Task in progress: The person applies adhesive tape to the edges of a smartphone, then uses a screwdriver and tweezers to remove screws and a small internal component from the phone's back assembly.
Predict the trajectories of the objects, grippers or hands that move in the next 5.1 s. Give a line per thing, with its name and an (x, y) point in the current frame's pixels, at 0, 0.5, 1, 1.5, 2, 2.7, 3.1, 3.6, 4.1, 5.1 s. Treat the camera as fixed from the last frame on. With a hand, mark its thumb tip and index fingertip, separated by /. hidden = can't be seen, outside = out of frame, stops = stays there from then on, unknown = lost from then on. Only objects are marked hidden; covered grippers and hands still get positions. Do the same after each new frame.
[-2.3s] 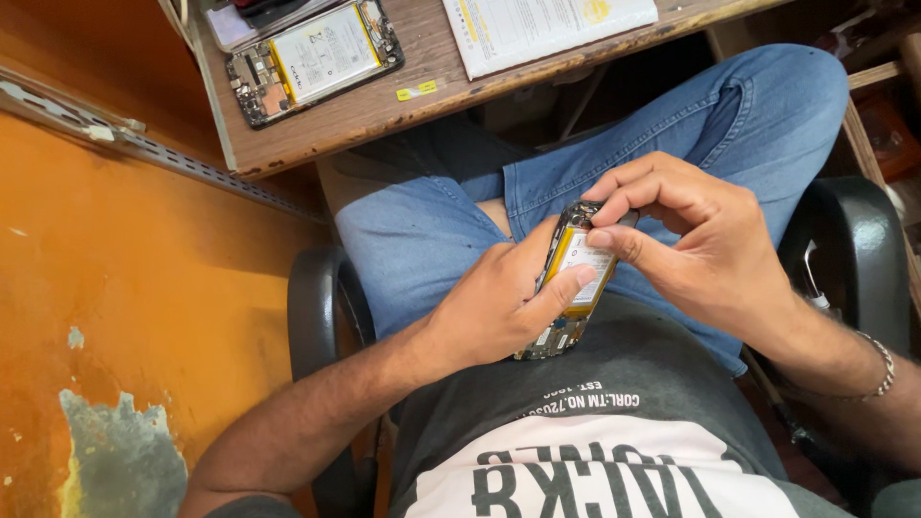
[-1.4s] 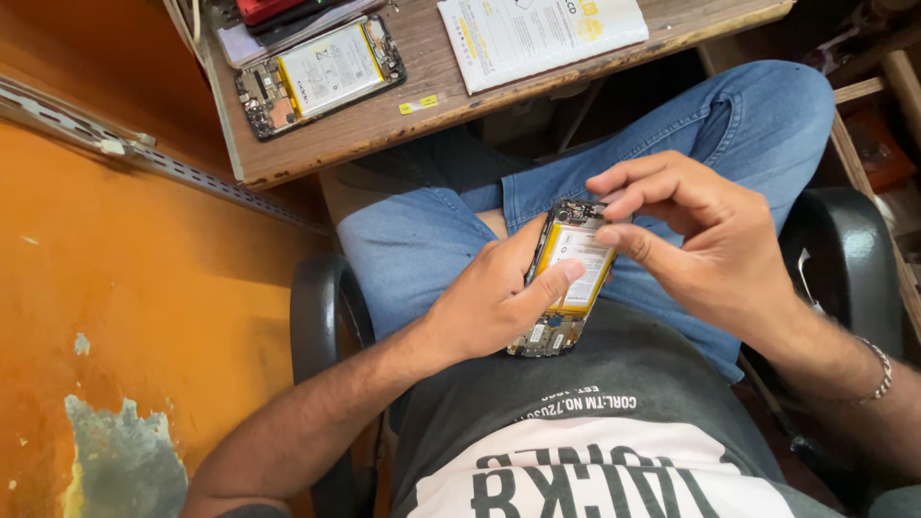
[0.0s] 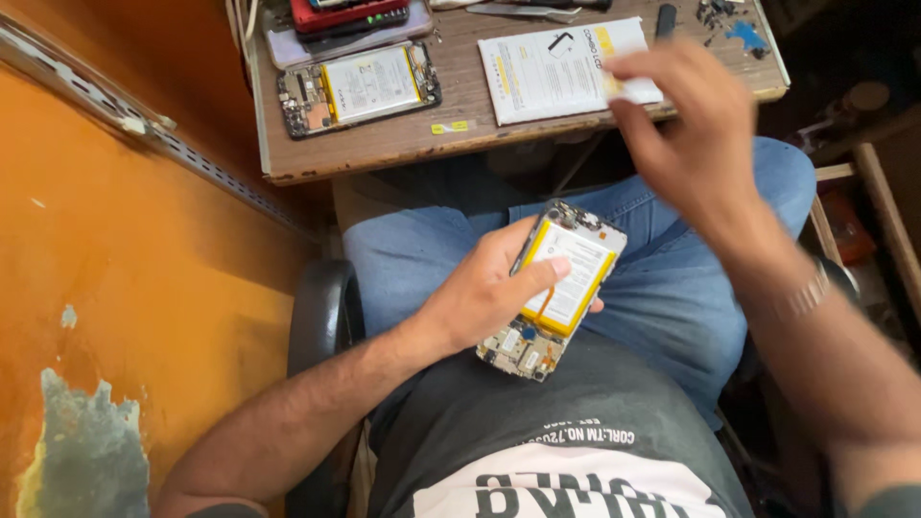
opened smartphone with yellow-edged battery and orange flex cable: (555, 291) (546, 279) (541, 281) (558, 308) (573, 308) (573, 312) stops
curved metal tweezers: (521, 11) (578, 72) (639, 137) (704, 207) (707, 226) (699, 227) (699, 231) (697, 258) (689, 237) (695, 246)
small black circuit board: (578, 219) (570, 210) (569, 215) (596, 248) (604, 252) (604, 254) (601, 251) (601, 255) stops
left hand: (567, 261)/(590, 243) (554, 236)/(580, 246) (552, 241)/(576, 253) (575, 268)/(596, 277) (584, 270)/(597, 285) (587, 277)/(599, 282) stops

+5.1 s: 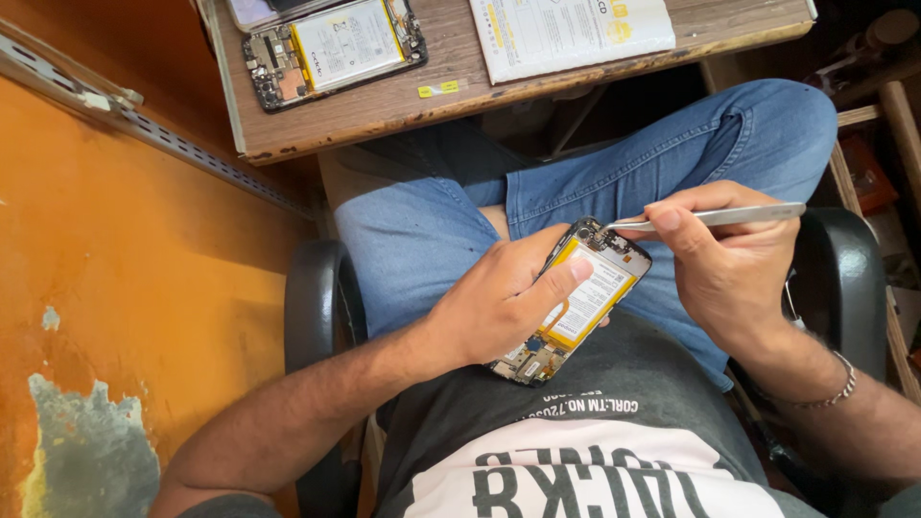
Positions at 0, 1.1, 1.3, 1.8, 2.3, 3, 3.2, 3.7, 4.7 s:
curved metal tweezers: (708, 219) (750, 206) (745, 248) (729, 266) (721, 279) (760, 230) (696, 270) (708, 295) (815, 203)
small black circuit board: (604, 239) (598, 229) (593, 227) (592, 220) (590, 222) (602, 232) (608, 243) (609, 247) (732, 181)
left hand: (587, 264)/(597, 269) (564, 237)/(594, 262) (558, 229)/(607, 255) (550, 220)/(599, 245) (550, 223)/(601, 247) (570, 240)/(598, 262) (576, 250)/(588, 272) (577, 256)/(582, 274) (587, 259)/(589, 244)
right hand: (665, 209)/(659, 223) (712, 209)/(705, 201) (694, 247)/(696, 240) (672, 266)/(674, 244) (664, 281)/(672, 265) (703, 234)/(686, 213) (627, 268)/(639, 229) (632, 262)/(653, 241) (758, 204)/(758, 224)

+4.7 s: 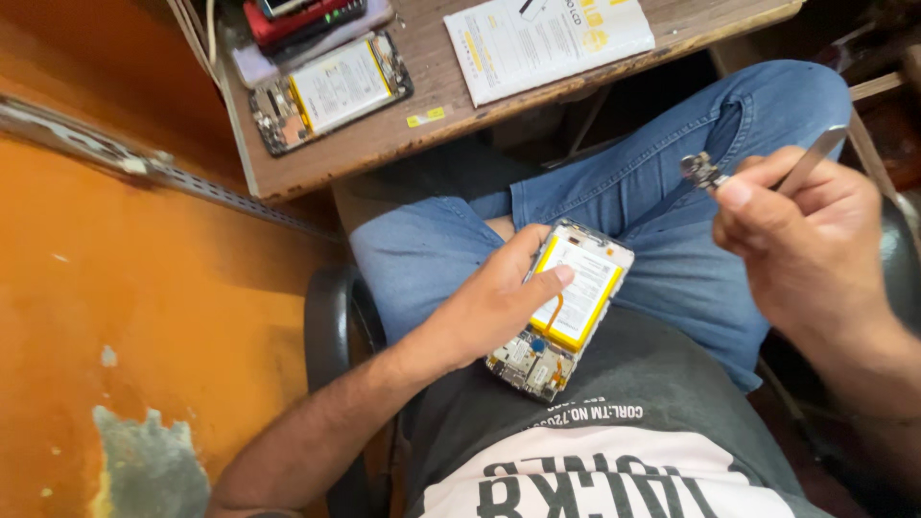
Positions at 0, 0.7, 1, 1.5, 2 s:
opened smartphone with yellow-edged battery and orange flex cable: (561, 309) (569, 47) (635, 40) (688, 3) (688, 3)
curved metal tweezers: (789, 184) (909, 183) (914, 190) (827, 204) (833, 233)
small black circuit board: (704, 173) (815, 163) (814, 168) (754, 207) (740, 221)
left hand: (573, 266)/(578, 250) (579, 31)/outside (638, 33)/outside (783, 230)/(808, 169) (742, 242)/(753, 193)
right hand: (732, 192)/(737, 211) (856, 187)/(842, 207) (861, 192)/(832, 207) (782, 213)/(752, 229) (766, 238)/(741, 215)

